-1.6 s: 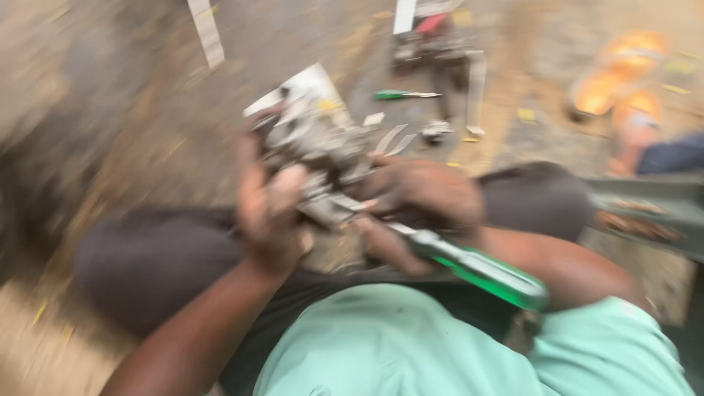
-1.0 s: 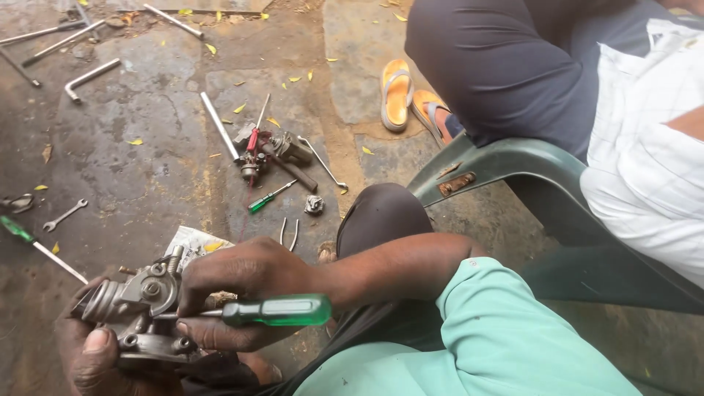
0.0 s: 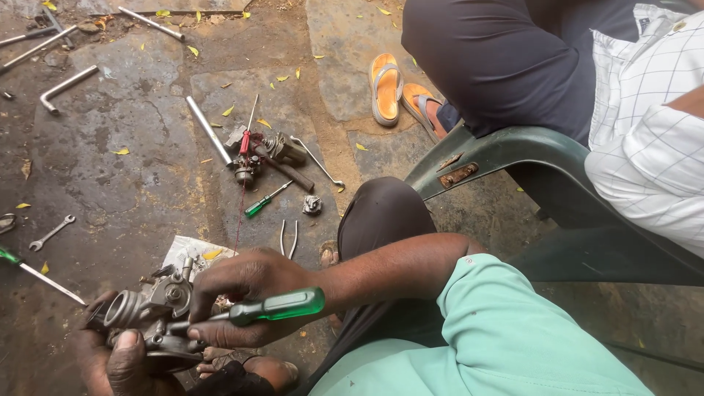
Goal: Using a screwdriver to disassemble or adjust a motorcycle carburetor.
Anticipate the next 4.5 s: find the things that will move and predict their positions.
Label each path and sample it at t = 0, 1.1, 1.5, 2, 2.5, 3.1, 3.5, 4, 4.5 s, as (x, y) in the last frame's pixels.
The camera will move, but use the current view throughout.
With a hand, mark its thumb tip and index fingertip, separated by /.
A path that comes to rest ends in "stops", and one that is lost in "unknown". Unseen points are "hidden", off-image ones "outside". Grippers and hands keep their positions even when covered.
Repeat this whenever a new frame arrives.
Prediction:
metal carburetor: (154, 321) (153, 322) (151, 319) (159, 322) (155, 324) (177, 306) (181, 301) (179, 299) (194, 298)
large green-handled screwdriver: (253, 312) (251, 314) (250, 319) (258, 306) (263, 321) (283, 294) stops
left hand: (128, 330)/(108, 300) (137, 325)/(102, 302) (133, 324)/(95, 304) (147, 329)/(109, 305) (142, 331)/(101, 305) (172, 316)/(132, 287) (166, 317)/(135, 287) (167, 314)/(131, 287) (148, 314)/(163, 271)
right hand: (203, 341)/(205, 323) (200, 343)/(211, 326) (198, 349)/(213, 329) (207, 335)/(218, 320) (208, 350)/(216, 334) (221, 312)/(227, 300) (224, 305)/(234, 291) stops

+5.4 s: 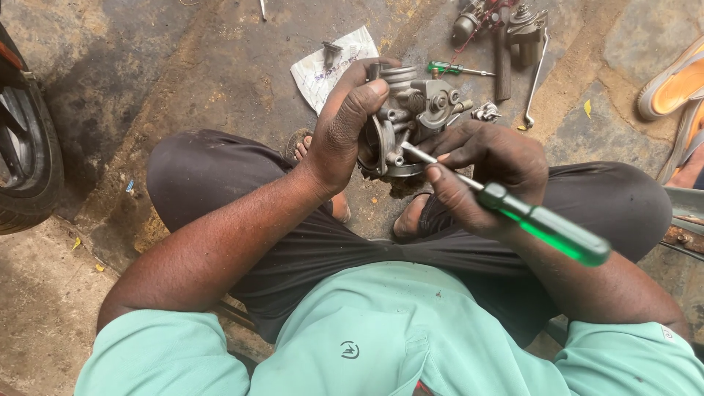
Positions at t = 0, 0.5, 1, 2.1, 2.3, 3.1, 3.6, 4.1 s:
large green-handled screwdriver: (506, 204) (487, 200) (478, 202) (463, 208) (464, 204) (458, 211) (465, 205) (464, 212)
left hand: (375, 90)/(397, 67) (373, 78)/(390, 77) (379, 81)/(384, 78) (381, 83)/(381, 77) (376, 80)/(382, 76) (378, 82)/(381, 78) stops
right hand: (432, 169)/(451, 170) (432, 151)/(445, 143) (424, 153)/(443, 149) (420, 149)/(435, 158) (419, 147)/(437, 154) (421, 150)/(437, 159) (425, 146)/(441, 156) (418, 153)/(437, 164)

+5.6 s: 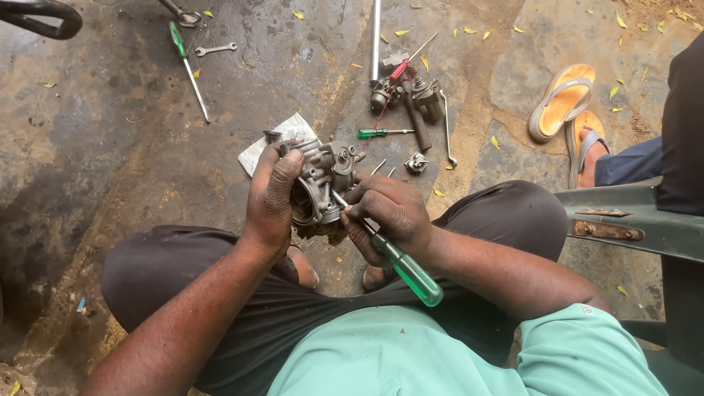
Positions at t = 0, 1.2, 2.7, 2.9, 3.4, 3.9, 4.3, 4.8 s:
large green-handled screwdriver: (386, 249) (389, 246) (400, 238) (387, 252) (384, 250) (387, 246) (392, 244) (399, 248)
right hand: (343, 209)/(358, 213) (343, 210)/(359, 212) (349, 200)/(364, 200) (342, 212)/(356, 216) (341, 213)/(354, 215) (346, 206)/(358, 207) (349, 205)/(359, 206) (353, 212)/(363, 211)

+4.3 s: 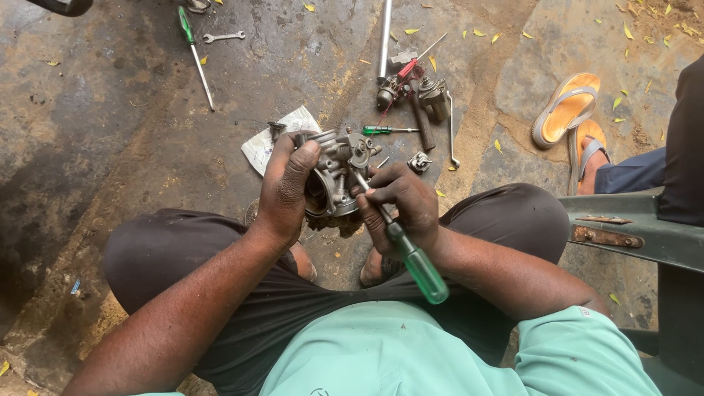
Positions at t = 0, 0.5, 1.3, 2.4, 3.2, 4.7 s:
large green-handled screwdriver: (399, 239) (406, 243) (413, 232) (422, 237) (414, 235) (427, 226)
left hand: (307, 149)/(318, 145) (306, 155)/(316, 146) (317, 148)/(319, 145) (330, 158)/(309, 143) (313, 145)/(322, 147) (315, 150)/(330, 152)
right hand: (358, 198)/(368, 199) (362, 205)/(372, 204) (367, 191)/(381, 191) (373, 193)/(386, 196) (361, 200)/(377, 202) (367, 214)/(381, 207)

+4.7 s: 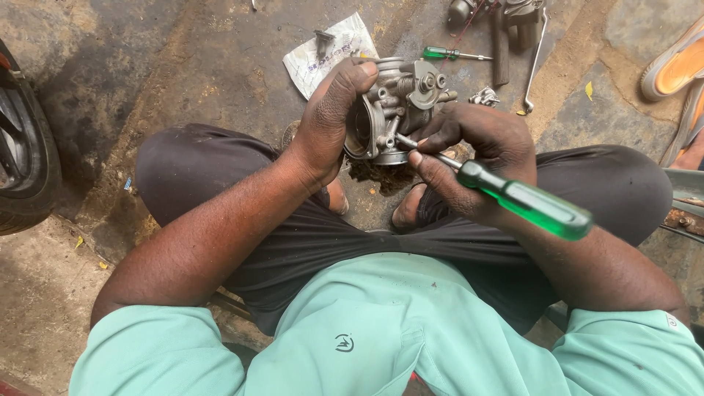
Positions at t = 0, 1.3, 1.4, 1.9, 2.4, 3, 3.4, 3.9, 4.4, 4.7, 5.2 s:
large green-handled screwdriver: (489, 184) (493, 204) (494, 205) (484, 228) (464, 226) (472, 225) (465, 225) (453, 230) (458, 227) (470, 222) (490, 220)
left hand: (364, 72)/(380, 77) (368, 86)/(386, 58) (368, 96)/(381, 51) (372, 107)/(382, 54) (372, 100)/(379, 58) (369, 101)/(379, 60) (373, 103)/(370, 54) (367, 105)/(366, 54) (367, 98)/(377, 49) (368, 102)/(370, 55) (370, 99)/(374, 60)
right hand: (417, 159)/(436, 153) (424, 173)/(433, 158) (423, 172)/(432, 160) (416, 193)/(424, 182) (396, 189)/(406, 181) (406, 184)/(414, 180) (404, 180)/(415, 174) (392, 176)/(400, 176) (392, 179)/(399, 175) (404, 182)/(411, 178) (419, 184)/(434, 177)

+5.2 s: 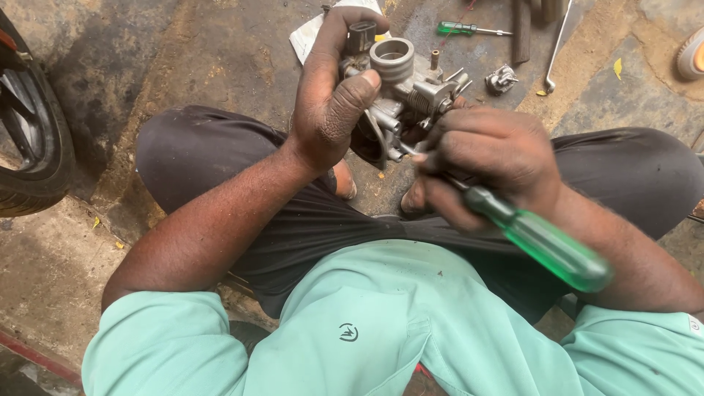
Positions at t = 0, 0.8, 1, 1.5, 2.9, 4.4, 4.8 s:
metal carburetor: (396, 95) (406, 109) (404, 110) (406, 96) (392, 88) (410, 139) (411, 164)
large green-handled screwdriver: (497, 212) (532, 214) (532, 223) (526, 207) (556, 170) (626, 116) (606, 120)
left hand: (370, 81)/(377, 38) (364, 88)/(390, 34) (364, 93)/(393, 29) (368, 80)/(390, 29) (345, 35)/(390, 37) (406, 129)/(415, 82) (404, 168)/(435, 106)
right hand: (423, 172)/(438, 165) (440, 181)/(450, 173) (444, 193)/(449, 181) (431, 164)/(442, 154) (467, 135)/(474, 120) (525, 125)/(523, 103) (517, 148)/(513, 134)

